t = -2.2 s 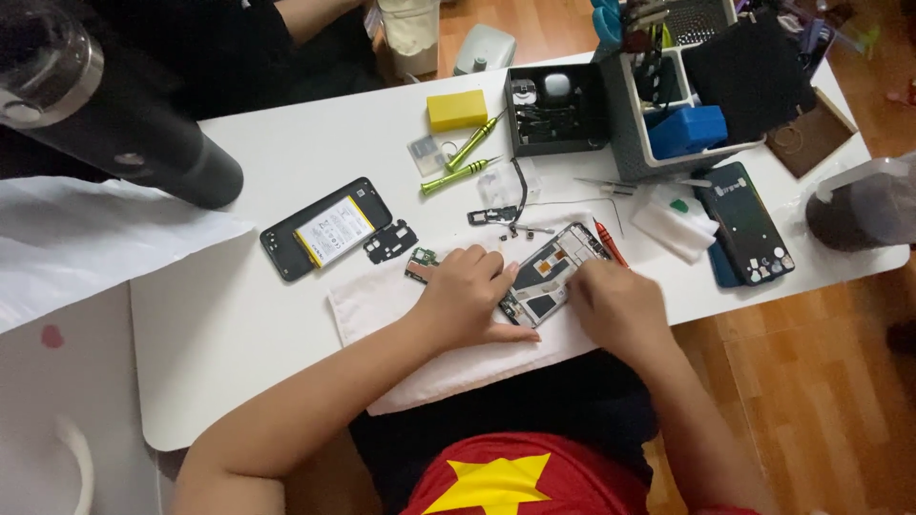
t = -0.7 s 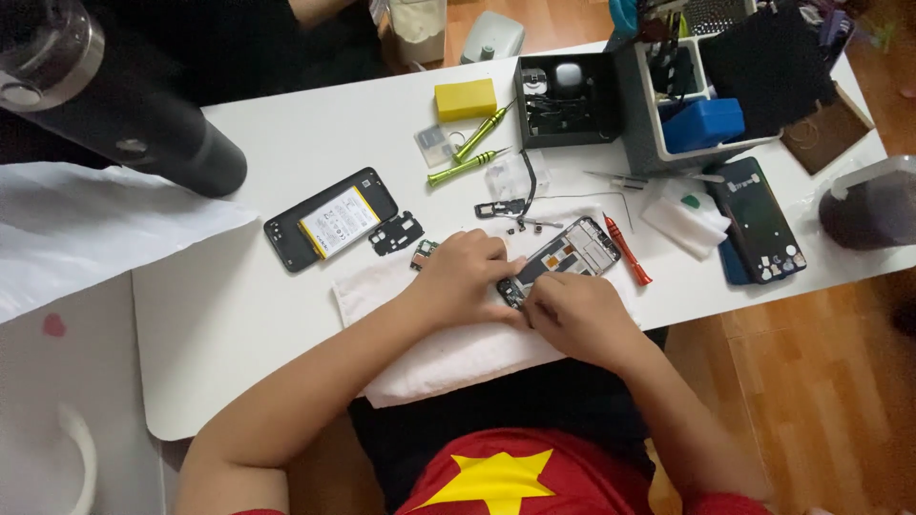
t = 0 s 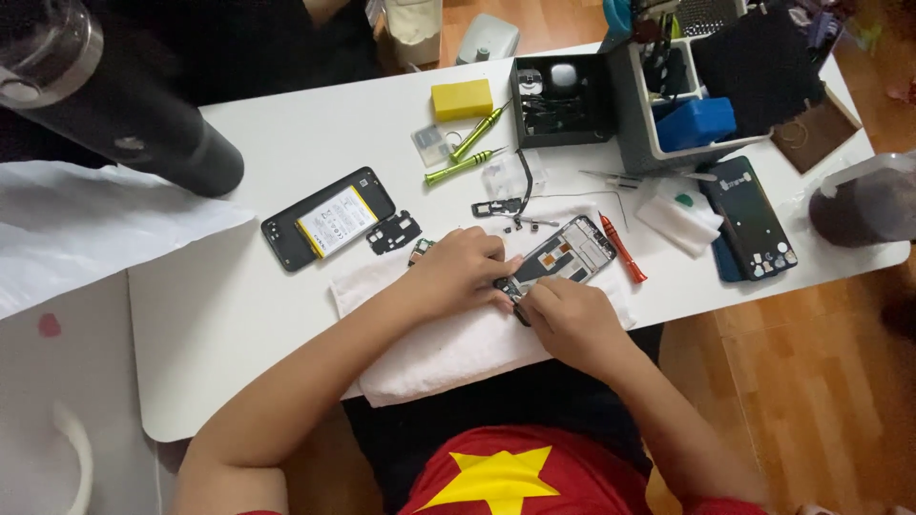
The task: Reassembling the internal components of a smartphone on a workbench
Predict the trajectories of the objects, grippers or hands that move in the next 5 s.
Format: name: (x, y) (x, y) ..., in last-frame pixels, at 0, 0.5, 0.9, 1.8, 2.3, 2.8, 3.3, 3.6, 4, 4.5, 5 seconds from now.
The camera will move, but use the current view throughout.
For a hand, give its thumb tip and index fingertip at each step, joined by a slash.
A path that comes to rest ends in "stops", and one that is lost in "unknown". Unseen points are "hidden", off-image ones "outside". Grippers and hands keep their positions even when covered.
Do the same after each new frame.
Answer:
right hand: (530, 301)/(536, 311) (534, 304)/(541, 315) (526, 289)/(527, 296) (541, 320)/(544, 328) (545, 315)/(550, 326) (535, 320)/(544, 329) (547, 318)/(554, 324) (552, 294)/(555, 288) (543, 292)/(543, 294) (531, 287)/(536, 291) (546, 258)/(552, 261)

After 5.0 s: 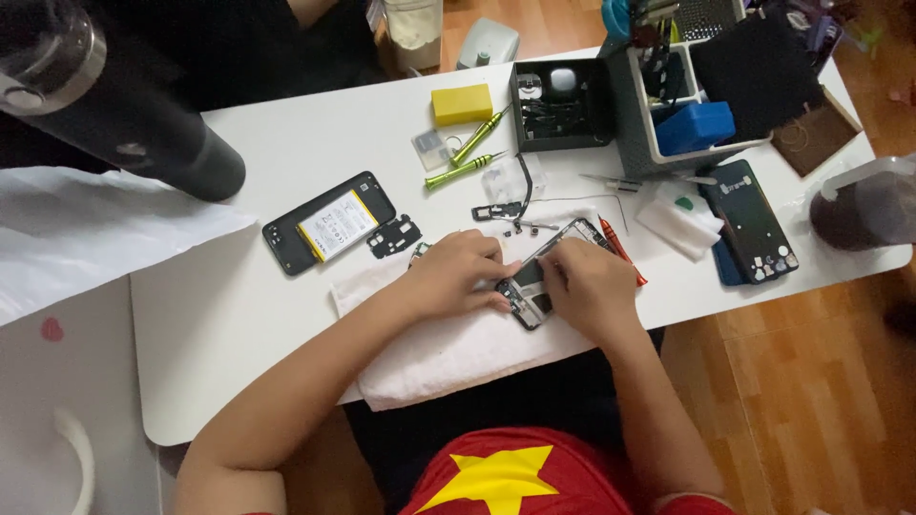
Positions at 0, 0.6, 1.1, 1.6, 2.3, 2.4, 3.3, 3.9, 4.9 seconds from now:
right hand: (549, 262)/(555, 265) (570, 239)/(575, 243) (581, 259)/(587, 262) (578, 276)/(582, 280) (587, 290)/(591, 294) (573, 304)/(579, 303) (551, 315)/(558, 319) (572, 308)/(570, 303) (604, 269)/(611, 263)

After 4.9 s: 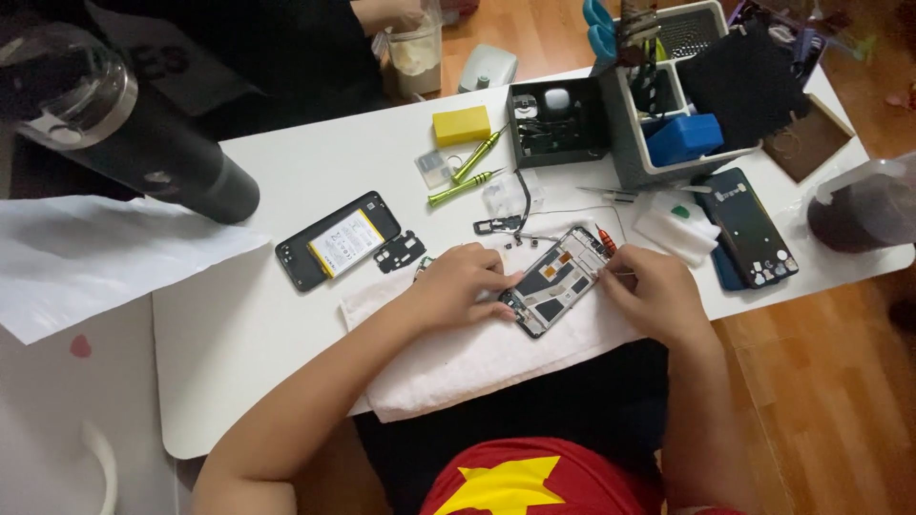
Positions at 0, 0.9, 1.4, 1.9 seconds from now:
left hand: (515, 318)/(514, 285) (518, 319)/(517, 283) (521, 318)/(517, 283) (553, 343)/(540, 272)
right hand: (603, 278)/(610, 272) (595, 270)/(598, 265) (663, 242)/(652, 222) (650, 247)/(648, 218)

